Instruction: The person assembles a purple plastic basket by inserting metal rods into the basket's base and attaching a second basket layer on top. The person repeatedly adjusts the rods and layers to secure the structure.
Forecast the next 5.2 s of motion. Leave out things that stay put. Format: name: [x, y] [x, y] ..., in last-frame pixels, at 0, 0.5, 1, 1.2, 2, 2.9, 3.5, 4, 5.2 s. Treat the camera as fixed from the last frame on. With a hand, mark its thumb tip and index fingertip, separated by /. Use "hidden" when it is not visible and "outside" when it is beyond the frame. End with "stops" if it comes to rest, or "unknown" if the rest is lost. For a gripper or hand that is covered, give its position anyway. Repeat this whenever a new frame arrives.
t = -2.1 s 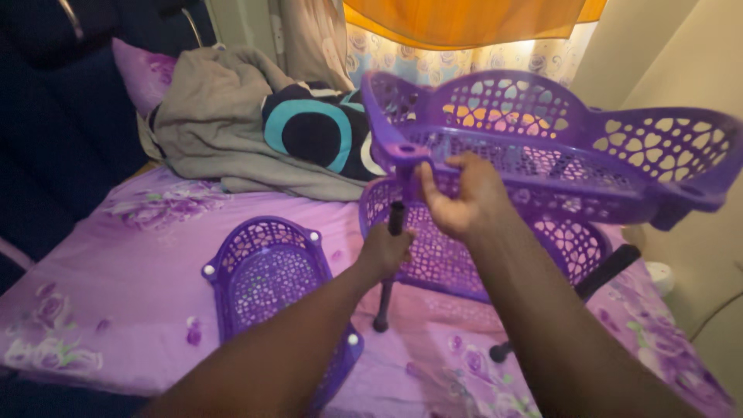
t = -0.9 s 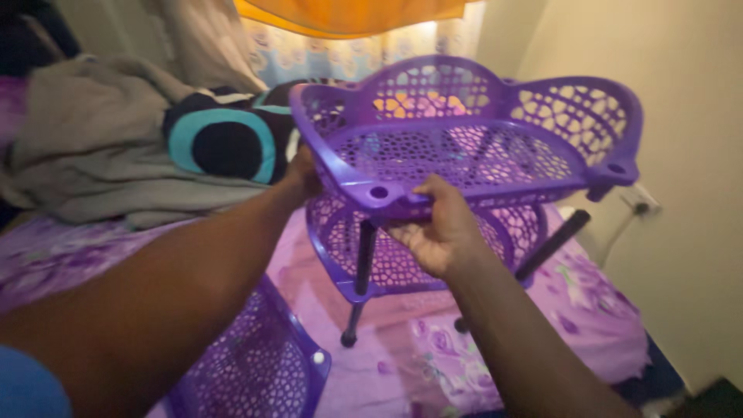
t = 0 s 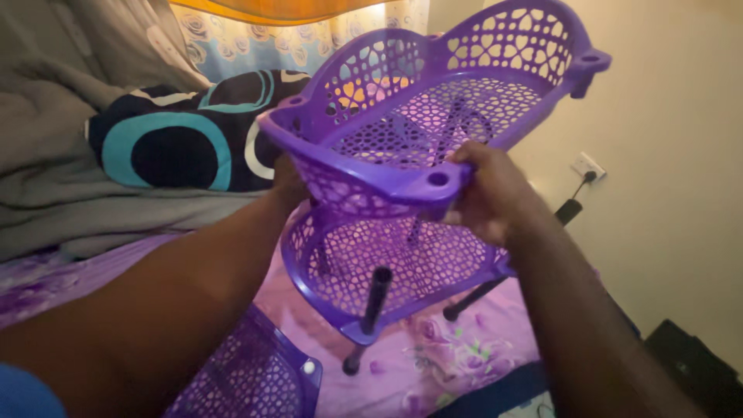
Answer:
purple basket tier without caps: [424, 122] [432, 54] [296, 73] [121, 180] outside outside outside [143, 406] outside
purple basket tier with white caps: [250, 374] [250, 374] [250, 374] [250, 374] [250, 374] [212, 358] [65, 239] [164, 104] [400, 131]
purple basket base with black rods: [395, 261] [403, 259] [427, 317] stops
left hand: [326, 168]/[322, 163] [328, 179]/[316, 176] [119, 172]/[204, 171] outside/[122, 232] outside outside outside outside [51, 170]/[202, 181]
right hand: [456, 158]/[442, 170] [512, 43]/[492, 61] [415, 22]/[387, 55] [299, 146]/[290, 99] [202, 304]/[191, 338] [276, 392]/[272, 397] [220, 311]/[208, 331] [345, 172]/[348, 187] [545, 45]/[522, 81]

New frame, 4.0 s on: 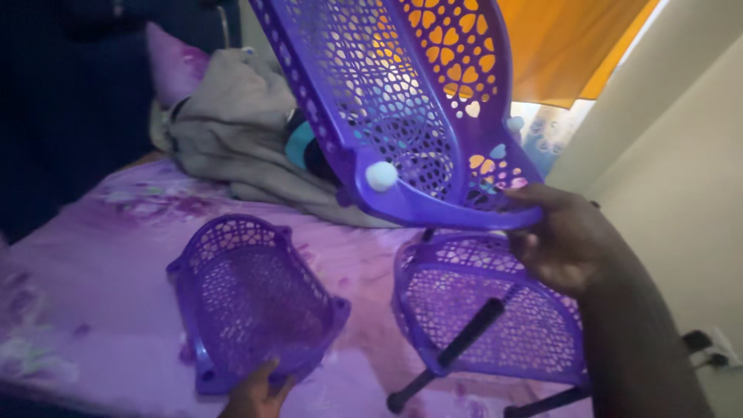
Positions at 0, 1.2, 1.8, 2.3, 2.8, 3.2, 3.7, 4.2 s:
purple basket tier without caps: [255, 302] [360, 288] stops
purple basket tier with white caps: [406, 104] [558, 187] [555, 152] [549, 185] [540, 200] [550, 207] [540, 213] [535, 213]
left hand: [276, 350]/[275, 356] [417, 112]/[446, 152] [455, 150]/[460, 159] [451, 195]/[457, 205] [446, 204]/[454, 215] [449, 209]/[454, 221] [438, 207]/[445, 221] [438, 206]/[444, 220]
right hand: [516, 192]/[513, 203] [726, 169]/[686, 194] outside/[729, 185] [722, 261]/[677, 254] [703, 271]/[665, 275] [712, 288]/[684, 283] [651, 314]/[654, 302] [643, 314]/[658, 299]

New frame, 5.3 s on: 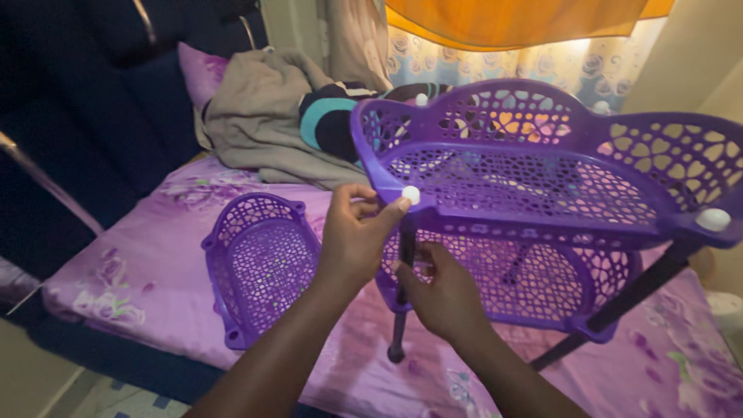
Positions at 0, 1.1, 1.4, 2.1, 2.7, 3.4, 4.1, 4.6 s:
purple basket tier with white caps: [540, 180] [496, 144] [489, 138] [440, 139] [484, 149] [542, 188] [529, 190] [531, 191]
purple basket base with black rods: [511, 282] [479, 252] [470, 251] [458, 248] [450, 248] [473, 273] [450, 266] [472, 282]
left hand: [403, 200]/[378, 192] [360, 173]/[369, 162] [363, 157]/[355, 141] [571, 202]/[600, 144] [604, 241]/[650, 164] [368, 166]/[378, 188] [386, 193]/[403, 215] [358, 204]/[355, 222]
right hand: [397, 265]/[415, 251] [596, 283]/[611, 296] [579, 232]/[577, 231] [534, 221]/[527, 217] [589, 258]/[578, 257] [510, 287]/[507, 284] [411, 212]/[394, 219] [430, 318]/[427, 342]

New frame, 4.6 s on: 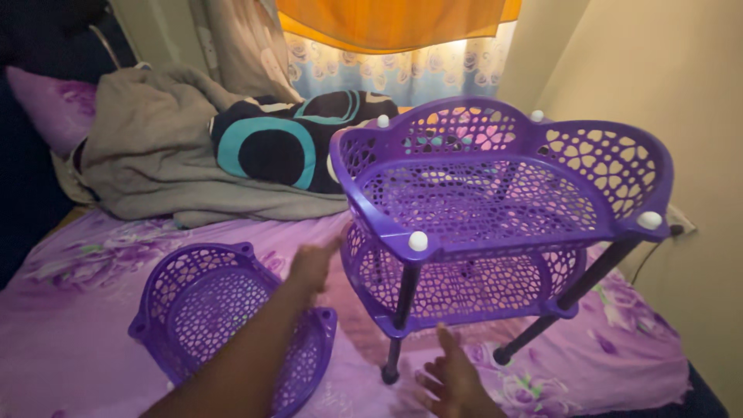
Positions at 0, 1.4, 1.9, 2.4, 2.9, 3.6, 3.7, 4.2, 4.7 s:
purple basket tier with white caps: [493, 192] [511, 183] [502, 177] [500, 191] [500, 199] [513, 191] [514, 188] [543, 184] [565, 160]
purple basket base with black rods: [464, 284] [477, 286] [479, 284] [438, 268] [431, 263] [444, 254] [447, 256] [493, 273] [515, 252]
left hand: [340, 239]/[333, 257] [459, 233]/[457, 212] [479, 254]/[470, 235] [502, 280]/[499, 264] [494, 291]/[493, 279] [497, 289]/[494, 276] [490, 289]/[486, 274] [399, 207]/[403, 207] [455, 178]/[451, 172]
right hand: [443, 331]/[437, 353] [546, 275]/[532, 278] [541, 296]/[544, 286] [541, 243]/[492, 252] [525, 263]/[480, 271] [529, 261]/[494, 263] [540, 259]/[505, 261] [591, 238]/[563, 236] [736, 207]/[670, 220]

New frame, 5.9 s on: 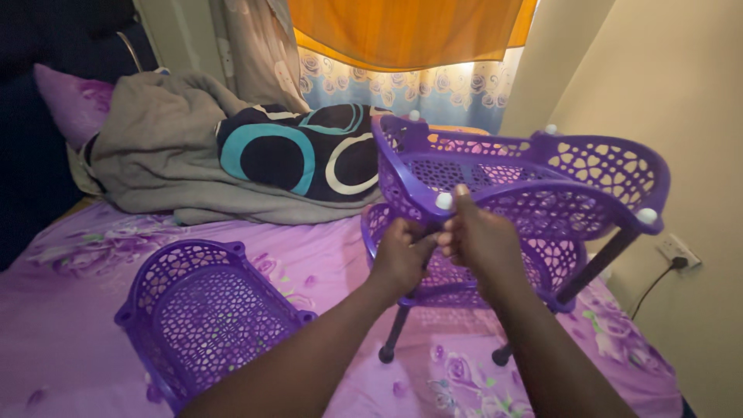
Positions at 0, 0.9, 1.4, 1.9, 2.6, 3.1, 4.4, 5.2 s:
purple basket tier with white caps: [517, 180] [505, 184] [501, 188] [512, 186] [513, 191] [515, 180] [503, 181] [478, 213]
purple basket base with black rods: [476, 265] [477, 264] [478, 268] [487, 272] [489, 273] [488, 260] [489, 283] [467, 337]
left hand: [439, 236]/[425, 233] [421, 262]/[427, 260] [416, 272]/[408, 248] [416, 189]/[411, 196] [411, 192]/[417, 207] [469, 281]/[473, 294] [437, 151]/[446, 159] [396, 122]/[419, 145]
right hand: [462, 194]/[448, 229] [456, 206]/[441, 247] [457, 207]/[436, 256] [447, 206]/[426, 230] [436, 260]/[438, 266] [605, 308]/[588, 310] [529, 281]/[516, 263] [564, 203]/[542, 200]

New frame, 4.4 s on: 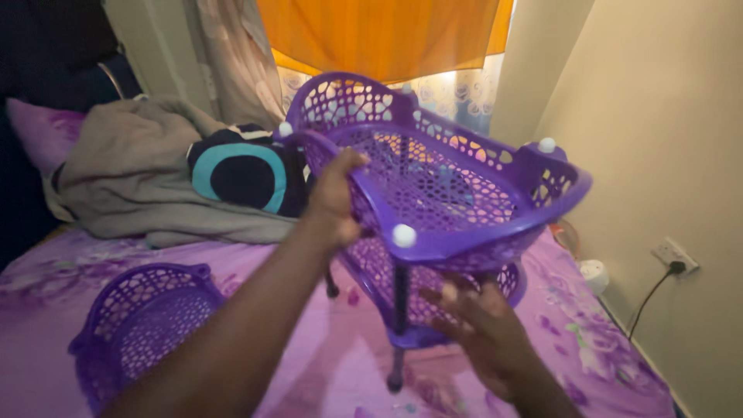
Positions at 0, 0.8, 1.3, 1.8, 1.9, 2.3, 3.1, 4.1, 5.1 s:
purple basket tier with white caps: [430, 180] [411, 214] [442, 167] [424, 177] [419, 174] [402, 168] [410, 177] [446, 171] [462, 171]
purple basket base with black rods: [424, 284] [400, 341] [409, 268] [400, 265] [398, 265] [385, 260] [388, 269] [429, 254] [456, 259]
left hand: [367, 153]/[380, 160] [324, 125]/[352, 147] [314, 135]/[303, 141] [315, 178]/[316, 172] [307, 179]/[310, 177] [287, 167]/[295, 177] [302, 242]/[307, 254] [389, 202]/[379, 209] [433, 232]/[428, 226]
right hand: [460, 281]/[455, 263] [501, 200]/[483, 197] [465, 194]/[461, 194] [412, 208]/[407, 207] [414, 218]/[408, 219] [415, 245]/[410, 254] [381, 205]/[387, 195] [563, 198]/[567, 205] [599, 190]/[561, 197]

